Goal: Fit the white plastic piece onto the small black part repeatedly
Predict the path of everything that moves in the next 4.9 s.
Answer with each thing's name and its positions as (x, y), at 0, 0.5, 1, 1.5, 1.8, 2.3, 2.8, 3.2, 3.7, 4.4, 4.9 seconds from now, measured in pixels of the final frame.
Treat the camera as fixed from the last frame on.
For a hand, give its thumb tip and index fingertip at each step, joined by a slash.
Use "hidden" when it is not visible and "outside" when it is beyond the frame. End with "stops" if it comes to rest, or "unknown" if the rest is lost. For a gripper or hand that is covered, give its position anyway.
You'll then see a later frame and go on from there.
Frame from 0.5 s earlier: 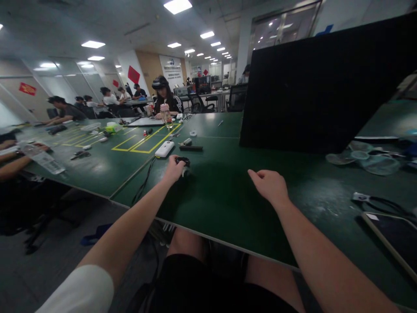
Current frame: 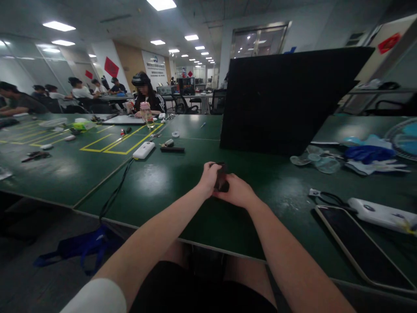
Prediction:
small black plastic part: (179, 165) (196, 168) (203, 176) (204, 181) (206, 182) (206, 182) (204, 180) stops
white plastic piece with stem: (183, 179) (204, 187) (231, 197) hidden hidden hidden (221, 177) (223, 174) (219, 179) (213, 180) (216, 181)
small white round gear: hidden (223, 186) (219, 188) (207, 184) (208, 179) (207, 179) stops
right hand: (215, 192)/(219, 179) (218, 189)/(222, 185) (218, 186)/(220, 187) (210, 182)/(207, 181) (213, 180)/(211, 179) (214, 185)/(211, 184) (216, 179)/(218, 172) (219, 177)/(221, 169) (217, 181)/(219, 177) (213, 185)/(212, 180) (216, 182)/(216, 178)

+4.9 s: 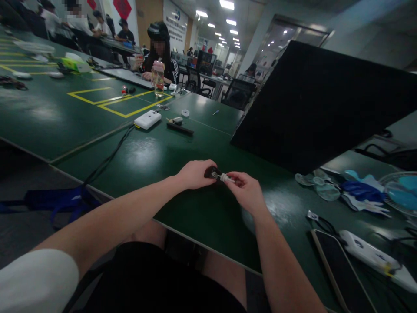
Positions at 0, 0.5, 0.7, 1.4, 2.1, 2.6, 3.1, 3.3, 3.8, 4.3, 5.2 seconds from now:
small black plastic part: (211, 172) (212, 173) (213, 173) (212, 173) (147, 146) (183, 154) (214, 161) (226, 173) (211, 160) (216, 172) (214, 176)
white plastic piece with stem: (225, 178) (225, 177) (225, 177) (223, 180) (155, 155) (184, 166) (211, 176) (216, 182) (233, 199) (232, 198) hidden
small white round gear: (214, 174) (215, 175) (215, 175) (216, 176) (171, 168) (140, 163) hidden hidden hidden (223, 176) (218, 178)
left hand: (215, 179)/(216, 169) (215, 179)/(217, 169) (215, 179)/(217, 169) (216, 182)/(218, 170) (144, 157)/(158, 147) unknown
right hand: (226, 180)/(226, 175) (228, 177)/(228, 175) (227, 176)/(228, 176) (229, 173)/(229, 185) (239, 169)/(232, 181) (238, 169)/(231, 181) (215, 192)/(223, 177) (221, 189)/(224, 183) (226, 184)/(227, 182) (226, 179)/(224, 178) (222, 183)/(219, 186)

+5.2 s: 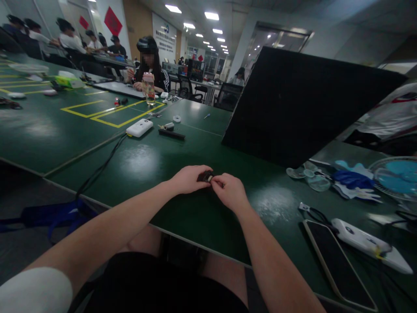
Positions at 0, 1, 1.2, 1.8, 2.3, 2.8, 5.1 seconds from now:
small black plastic part: (205, 177) (203, 171) (204, 172) (204, 173) (205, 174) (206, 175) (215, 167)
white plastic piece with stem: hidden (230, 171) (220, 174) (215, 175) (214, 178) (216, 180) hidden
left hand: (209, 184)/(213, 171) (205, 177)/(207, 164) (205, 178)/(208, 165) (206, 179)/(208, 167) (208, 180)/(210, 168) (208, 182)/(212, 169) (220, 158)/(218, 157)
right hand: (212, 182)/(211, 185) (228, 172)/(231, 167) (221, 172)/(222, 164) (218, 174)/(219, 175) (216, 176)/(218, 180) (234, 164)/(228, 182) (217, 185)/(217, 179)

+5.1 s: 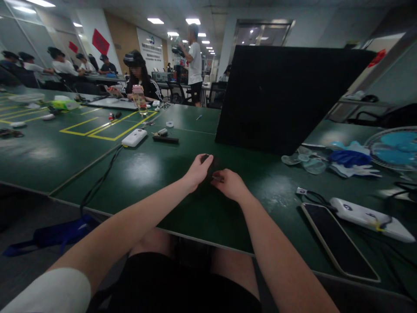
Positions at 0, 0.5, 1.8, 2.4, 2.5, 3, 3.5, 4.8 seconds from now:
small black plastic part: (208, 164) (197, 163) (202, 175) stops
white plastic piece with stem: hidden (221, 176) (216, 177) (222, 173) (221, 176) (219, 178) (219, 165) (209, 177)
left hand: (211, 155)/(210, 155) (199, 168)/(197, 157) (205, 183)/(209, 170) (204, 181)/(206, 168) (204, 181)/(206, 168) (204, 182)/(207, 168) (205, 182)/(205, 168) (205, 183)/(204, 173)
right hand: (213, 182)/(212, 175) (220, 173)/(221, 171) (212, 178)/(208, 179) (215, 172)/(212, 172) (214, 175)/(212, 178) (209, 176)/(209, 179) (220, 162)/(218, 166) (210, 170)/(215, 176)

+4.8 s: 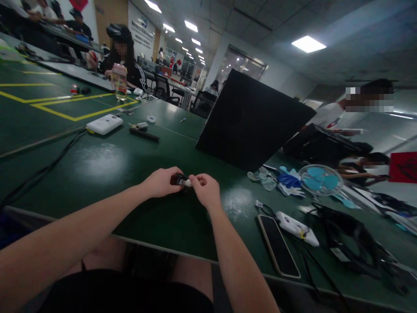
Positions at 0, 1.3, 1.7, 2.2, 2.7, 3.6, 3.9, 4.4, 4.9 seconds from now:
small black plastic part: (178, 179) (124, 146) (170, 156) (174, 158) (175, 170) stops
white plastic piece with stem: (188, 183) (130, 159) hidden hidden hidden (198, 183) (193, 181) (189, 178) (187, 178)
small white round gear: (180, 182) (119, 165) (152, 175) (186, 185) (192, 176) (176, 173) (175, 171) (177, 175) (177, 175)
left hand: (182, 188)/(183, 177) (126, 145)/(121, 137) (172, 157)/(168, 150) (176, 159)/(173, 152) (177, 176)/(181, 164) (176, 177)/(178, 167) (175, 176)/(176, 165) (177, 178)/(180, 168) (177, 181)/(179, 170)
right hand: (190, 176)/(193, 182) (208, 167)/(198, 179) (182, 190)/(190, 177) (186, 187)/(187, 185) (196, 176)/(192, 176) (191, 184)/(194, 174) (191, 186)/(191, 175) (189, 180)/(189, 175) (190, 179)/(188, 176)

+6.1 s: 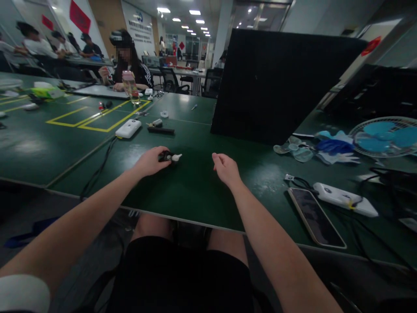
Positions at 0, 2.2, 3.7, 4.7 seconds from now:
small black plastic part: (166, 156) hidden (193, 163) (193, 163)
white plastic piece with stem: (176, 157) (213, 169) hidden (206, 161)
small white round gear: (169, 157) hidden (196, 165) (195, 163)
right hand: (214, 154)/(212, 163) (205, 170)/(207, 166) (208, 159)/(207, 161) (206, 166)/(206, 158)

